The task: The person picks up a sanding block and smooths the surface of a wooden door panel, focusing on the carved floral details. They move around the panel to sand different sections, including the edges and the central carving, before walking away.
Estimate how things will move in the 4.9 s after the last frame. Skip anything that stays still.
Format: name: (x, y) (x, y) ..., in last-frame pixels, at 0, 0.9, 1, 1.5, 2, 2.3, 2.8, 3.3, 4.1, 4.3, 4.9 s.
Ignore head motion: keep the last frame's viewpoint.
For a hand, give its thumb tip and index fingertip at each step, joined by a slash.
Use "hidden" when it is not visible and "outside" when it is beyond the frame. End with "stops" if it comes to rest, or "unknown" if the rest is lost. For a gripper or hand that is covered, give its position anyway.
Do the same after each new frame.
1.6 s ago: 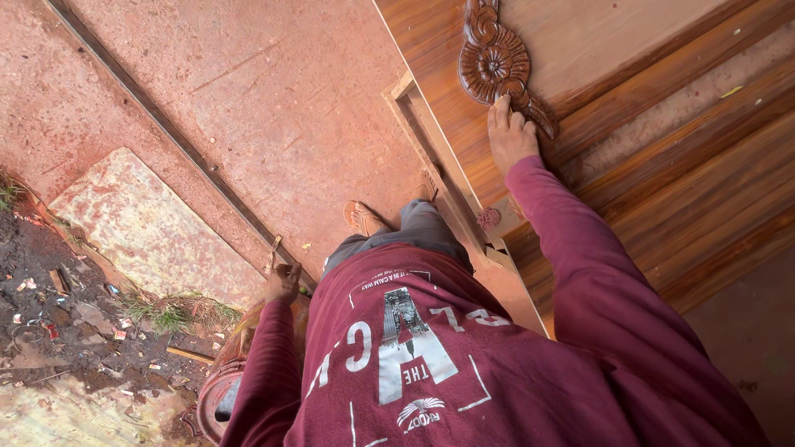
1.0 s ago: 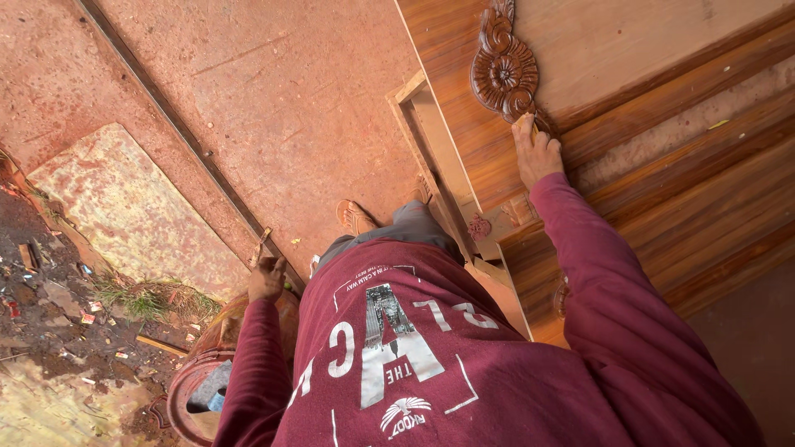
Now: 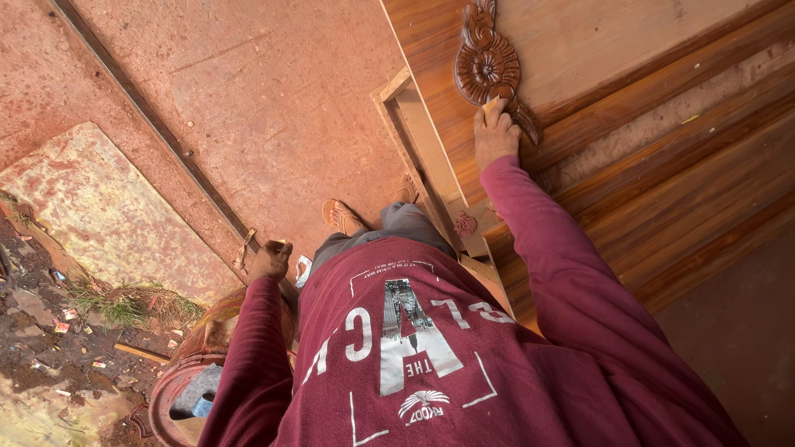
folded yellow-orange sandpaper block: (492, 108) (513, 121) (515, 124) (524, 138) (519, 141) (532, 132) (526, 117) (562, 146) (503, 171) (519, 153) (453, 169)
left hand: (290, 242)/(283, 247) (290, 253)/(281, 256) (294, 256)/(285, 259) (299, 237)/(287, 242) (311, 246)/(297, 246) (313, 242)/(301, 245) (310, 266)/(299, 269) (308, 231)/(303, 238) (343, 194)/(330, 196) (364, 194)/(351, 194) (297, 222)/(289, 226)
right hand: (491, 135)/(483, 108) (517, 145)/(505, 119) (522, 163)/(534, 144) (518, 159)/(534, 123) (518, 170)/(528, 128) (540, 153)/(526, 128) (524, 138)/(523, 114) (562, 175)/(559, 136) (509, 192)/(508, 156) (518, 185)/(516, 143) (460, 166)/(436, 149)

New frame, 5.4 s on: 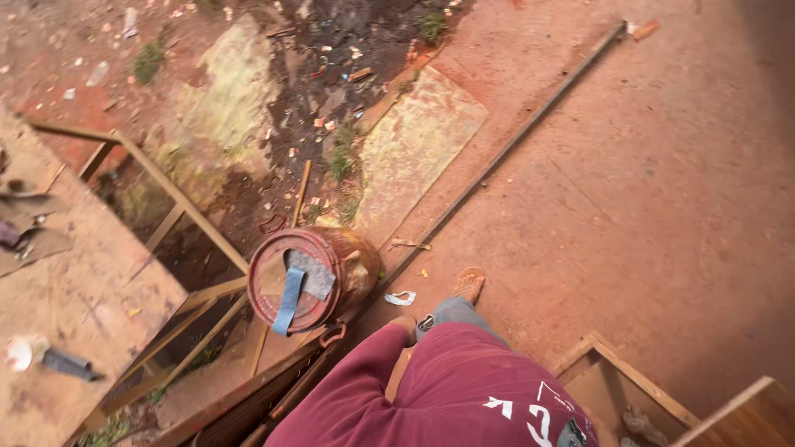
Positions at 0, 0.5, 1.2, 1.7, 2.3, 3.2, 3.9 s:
left hand: (421, 334)/(414, 329) (485, 304)/(474, 292) (528, 408)/(523, 390) (522, 411)/(515, 393) (529, 411)/(520, 393) (533, 412)/(521, 397) (564, 441)/(547, 417)
right hand: (597, 413)/(599, 383) outside outside outside outside outside outside

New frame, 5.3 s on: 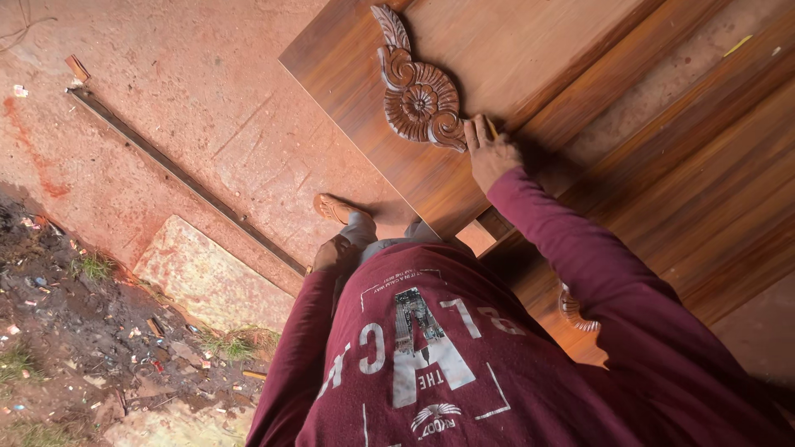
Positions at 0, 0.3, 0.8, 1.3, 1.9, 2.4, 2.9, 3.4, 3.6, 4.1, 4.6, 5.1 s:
folded yellow-orange sandpaper block: (492, 128) (509, 138) (496, 140) (500, 142) (497, 142) (453, 144) (438, 114) (452, 156) (444, 125) (452, 142) (466, 106) (411, 161)
left hand: (356, 246)/(347, 244) (358, 243)/(349, 242) (358, 244)/(350, 243) (354, 239)/(347, 239) (353, 242)/(344, 243) (350, 250)/(343, 252) (347, 251)/(341, 253) (351, 246)/(345, 244) (351, 245)/(347, 246) (350, 247)/(346, 247) (353, 248)/(347, 248) (388, 201)/(394, 197)
right hand: (483, 152)/(469, 117) (502, 168)/(487, 132) (501, 166)/(480, 136) (504, 179)/(492, 136) (499, 174)/(489, 131) (468, 172)/(443, 137) (459, 150)/(433, 117) (470, 172)/(438, 142) (459, 156)/(432, 121) (464, 168)/(438, 142) (488, 125)/(460, 94) (422, 183)/(408, 149)

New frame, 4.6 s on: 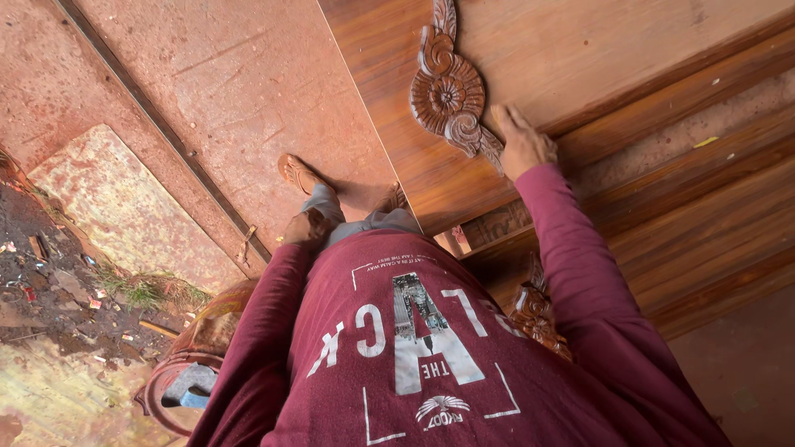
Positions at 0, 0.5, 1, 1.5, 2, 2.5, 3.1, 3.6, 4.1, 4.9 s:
folded yellow-orange sandpaper block: (499, 118) (431, 153) hidden hidden hidden (470, 120) (464, 111) hidden hidden hidden
left hand: (329, 222)/(322, 220) (397, 185)/(401, 183) (465, 131)/(452, 118) (459, 137)/(460, 110) (488, 72)/(485, 65) (471, 125)/(467, 107) (483, 148)/(494, 146) (495, 151)/(503, 143) (493, 149)/(508, 137) (473, 145)/(474, 151)
right hand: (513, 142)/(497, 104) (436, 178)/(432, 140) (526, 182)/(555, 163) (550, 161)/(575, 151) (552, 164)/(574, 154) (552, 165)/(574, 153) (548, 164)/(571, 154) (542, 160)/(565, 155) (531, 163)/(556, 162) (532, 164)/(539, 165)

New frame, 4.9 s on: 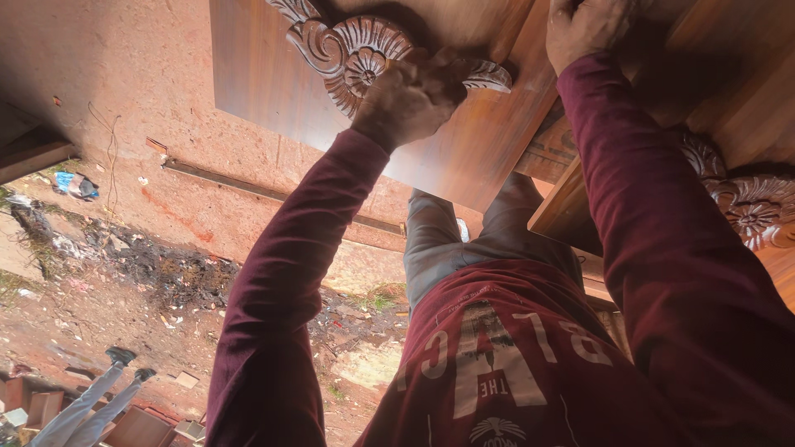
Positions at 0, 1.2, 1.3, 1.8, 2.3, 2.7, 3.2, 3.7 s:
folded yellow-orange sandpaper block: hidden (351, 274) (337, 277) (358, 137) (320, 48) (383, 76) (337, 53) (351, 54)
left hand: (435, 96)/(446, 95) (318, 252)/(326, 244) (311, 264)/(318, 255) (379, 281)/(381, 281) (349, 274)/(352, 275) (326, 254)/(330, 252) (355, 249)/(356, 246) (351, 240)/(351, 237)
right hand: outside (359, 292)/(324, 246) (353, 298)/(311, 257) (408, 163)/(333, 137) (363, 51)/(308, 53) (416, 112)/(371, 65) (371, 15)/(327, 68) (384, 72)/(340, 63)

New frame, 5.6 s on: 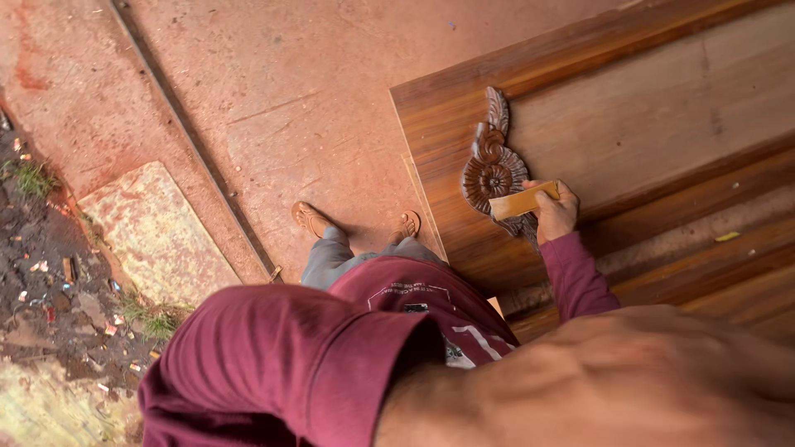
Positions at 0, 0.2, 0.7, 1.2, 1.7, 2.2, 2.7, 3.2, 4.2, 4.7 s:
folded yellow-orange sandpaper block: (523, 201) (544, 212) (524, 190) (513, 185) (543, 188) (576, 191) (571, 187) (576, 183) (572, 170) hidden
left hand: outside (528, 440)/(552, 396) (343, 264)/(337, 263) stops
right hand: (535, 195)/(538, 188) (554, 202)/(558, 190) (528, 189)/(527, 190) (524, 181)/(520, 186) (517, 188)/(516, 193) (528, 182)/(527, 181) (522, 176)/(523, 183) (526, 175)/(527, 178) (520, 170)/(519, 176) (524, 166)/(525, 176)

